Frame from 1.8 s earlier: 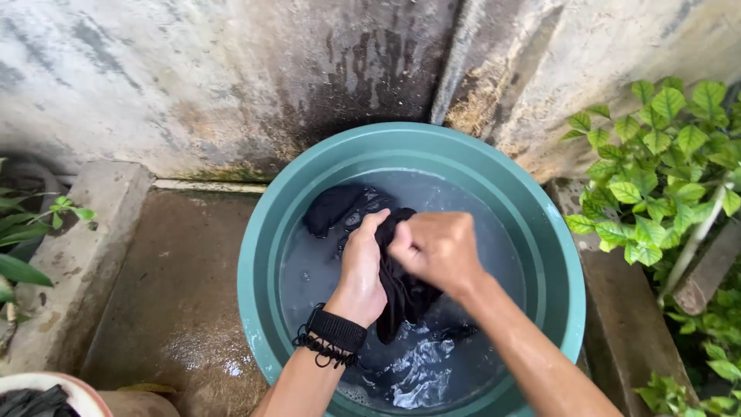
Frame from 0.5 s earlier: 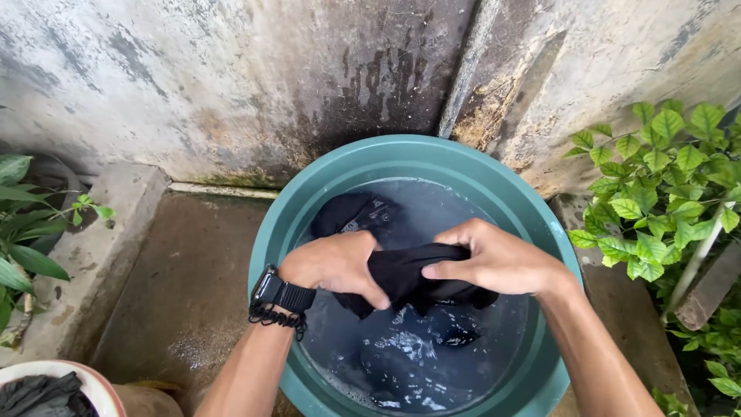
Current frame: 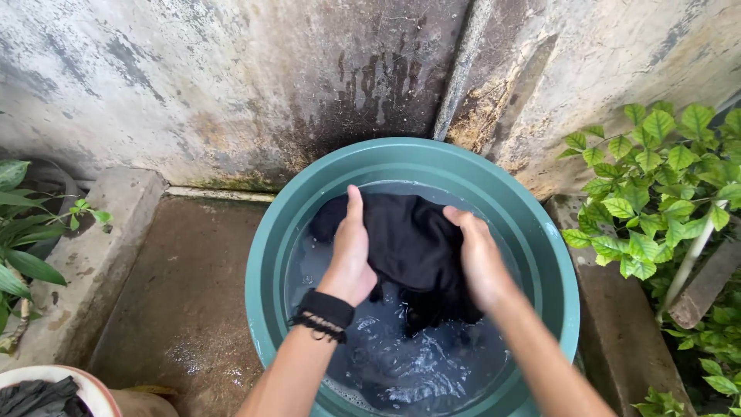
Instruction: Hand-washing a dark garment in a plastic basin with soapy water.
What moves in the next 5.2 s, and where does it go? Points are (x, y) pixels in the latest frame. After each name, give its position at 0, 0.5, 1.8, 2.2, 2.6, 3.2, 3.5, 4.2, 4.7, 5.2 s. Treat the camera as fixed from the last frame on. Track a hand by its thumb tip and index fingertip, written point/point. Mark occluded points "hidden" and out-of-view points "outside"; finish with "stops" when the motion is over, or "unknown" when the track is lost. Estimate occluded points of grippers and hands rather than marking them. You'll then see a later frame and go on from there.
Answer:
black garment: (417, 253) (424, 305) (400, 263) (395, 258) (367, 276) (370, 298) (397, 289) (423, 294) (405, 282) (441, 269)
left hand: (367, 193)/(399, 199) (388, 229)/(405, 236) (382, 226)/(400, 233) (367, 224)/(385, 232) (320, 262)/(301, 258) (364, 254)/(360, 245) (394, 273)/(405, 260) (395, 245)/(398, 244) (427, 254)/(410, 241) (386, 253)/(400, 252)
right hand: (453, 217)/(439, 211) (390, 250)/(403, 260) (404, 214)/(413, 234) (406, 214)/(417, 231) (435, 263)/(433, 237) (408, 297)/(407, 264) (414, 289)/(408, 272) (439, 273)/(435, 243) (456, 303)/(462, 274) (492, 212)/(481, 205)

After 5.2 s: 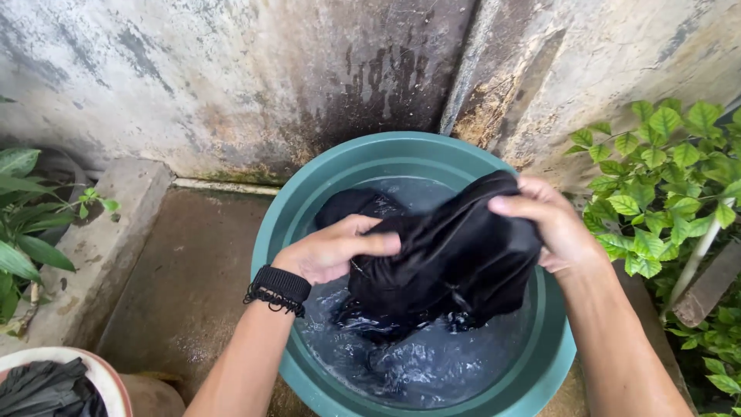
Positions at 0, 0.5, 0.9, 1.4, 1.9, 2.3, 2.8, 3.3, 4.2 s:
black garment: (446, 261) (470, 263) (440, 265) (417, 248) (410, 234) (413, 233) (410, 270) (431, 236) (402, 278)
left hand: (392, 244)/(405, 244) (409, 228)/(435, 260) (384, 244)/(388, 237) (368, 201)/(397, 198) (371, 231)/(395, 232) (376, 236)/(396, 233) (385, 235)/(411, 234) (379, 241)/(399, 238) (381, 234)/(407, 234)
right hand: (497, 206)/(486, 199) (518, 216)/(490, 202) (503, 283)/(485, 244) (482, 206)/(466, 214) (380, 256)/(401, 275) (396, 252)/(411, 267) (414, 215)/(430, 236) (390, 248)/(405, 268) (405, 237)/(420, 254)

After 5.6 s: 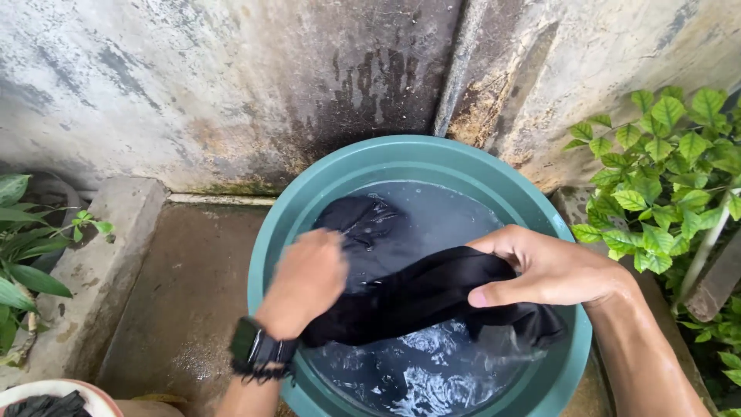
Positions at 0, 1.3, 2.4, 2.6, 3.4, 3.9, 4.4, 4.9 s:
black garment: (428, 295) (411, 265) (401, 277) (409, 294) (399, 259) (400, 291) (415, 298) (413, 277)
left hand: (352, 259)/(346, 247) (393, 246)/(428, 242) (380, 243)/(420, 237) (386, 244)/(415, 241) (383, 242)/(425, 234) (374, 245)/(415, 232) (391, 255)/(385, 292) (380, 233)/(396, 230)
right hand: (473, 304)/(449, 286) (396, 275)/(418, 292) (399, 256)/(415, 271) (402, 250)/(417, 266) (391, 274)/(409, 286) (399, 248)/(410, 256) (453, 290)/(438, 274) (472, 281)/(461, 263)

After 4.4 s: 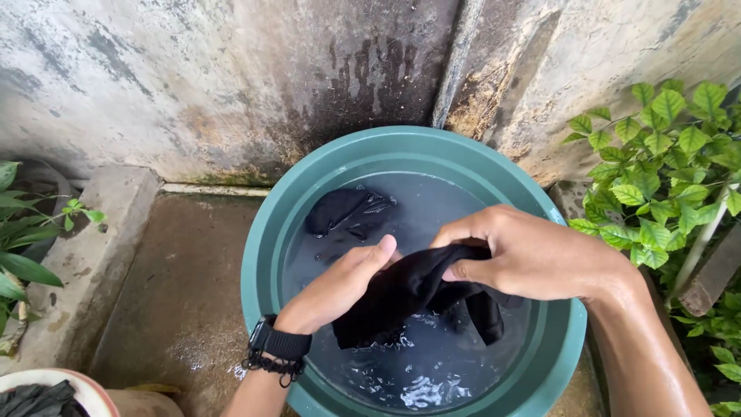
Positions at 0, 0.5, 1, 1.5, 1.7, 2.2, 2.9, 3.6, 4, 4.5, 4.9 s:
black garment: (411, 290) (409, 268) (417, 249) (431, 263) (417, 248) (413, 275) (393, 278) (392, 279) (398, 273) (361, 270) (344, 286)
left hand: (387, 246)/(381, 283) (376, 223)/(392, 220) (371, 232)/(347, 265) (372, 241)/(378, 257) (394, 244)/(414, 258) (392, 242)/(404, 255) (380, 239)/(404, 238) (375, 241)/(403, 238) (374, 226)/(363, 251) (263, 148)/(325, 190) (264, 154)/(294, 237)
right hand: (449, 281)/(434, 265) (468, 273)/(458, 254) (494, 212)/(484, 213) (521, 208)/(500, 215) (417, 243)/(430, 261) (406, 231)/(420, 256) (389, 257)/(404, 267) (396, 236)/(409, 257) (438, 214)/(446, 239) (461, 245)/(426, 281) (395, 280)/(377, 250)

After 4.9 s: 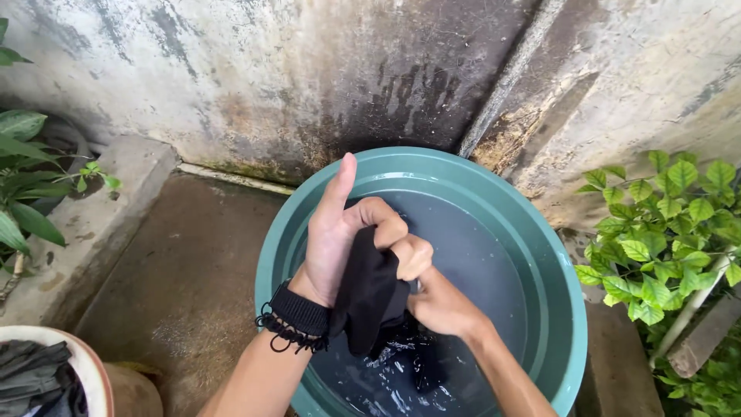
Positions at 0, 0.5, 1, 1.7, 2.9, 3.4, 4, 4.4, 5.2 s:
black garment: (373, 295) (370, 297) (394, 279) (453, 280) (429, 273) (410, 291) (410, 285) (407, 296) (411, 310)
left hand: (340, 156)/(352, 241) (323, 171)/(322, 243) (365, 241)/(320, 230) (401, 275)/(386, 284) (410, 267)/(442, 259) (398, 257)/(430, 253) (403, 267)/(438, 265) stops
right hand: (412, 297)/(397, 265) (424, 317)/(419, 290) (489, 299)/(479, 285) (535, 252)/(520, 250) (416, 301)/(432, 300) (417, 285)/(430, 287) (409, 307)/(416, 301) (419, 291)/(425, 290) (418, 287)/(429, 288)

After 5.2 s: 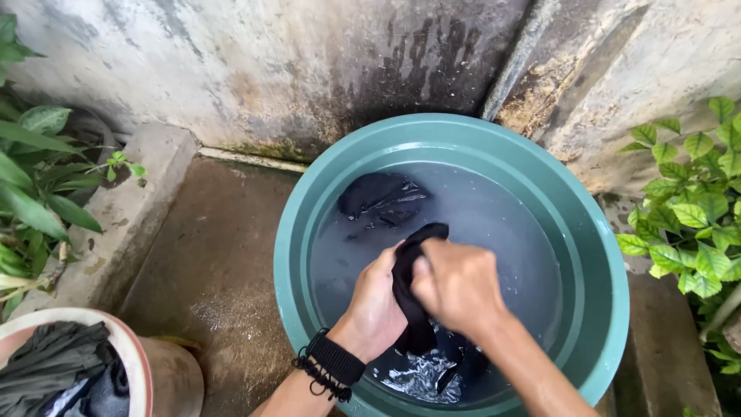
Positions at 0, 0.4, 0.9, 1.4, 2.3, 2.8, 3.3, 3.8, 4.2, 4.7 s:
black garment: (411, 290) (487, 247) (446, 272) (426, 282) (419, 298) (424, 264) (411, 299) (414, 291) (413, 256) (406, 251)
left hand: (398, 244)/(436, 239) (398, 280)/(380, 268) (380, 257)/(404, 245) (395, 267)/(410, 264) (415, 254)/(435, 250) (402, 253)/(428, 256) (405, 253)/(425, 261) (398, 247)/(429, 253) (399, 250)/(425, 252) (403, 267)/(419, 249)
right hand: (417, 265)/(430, 266) (612, 166)/(594, 207) (517, 232)/(531, 211) (462, 300)/(453, 289) (424, 266)/(440, 280) (408, 277)/(427, 298) (411, 261)/(430, 282) (411, 260)/(431, 283) (402, 266)/(424, 291) (398, 266)/(421, 290)

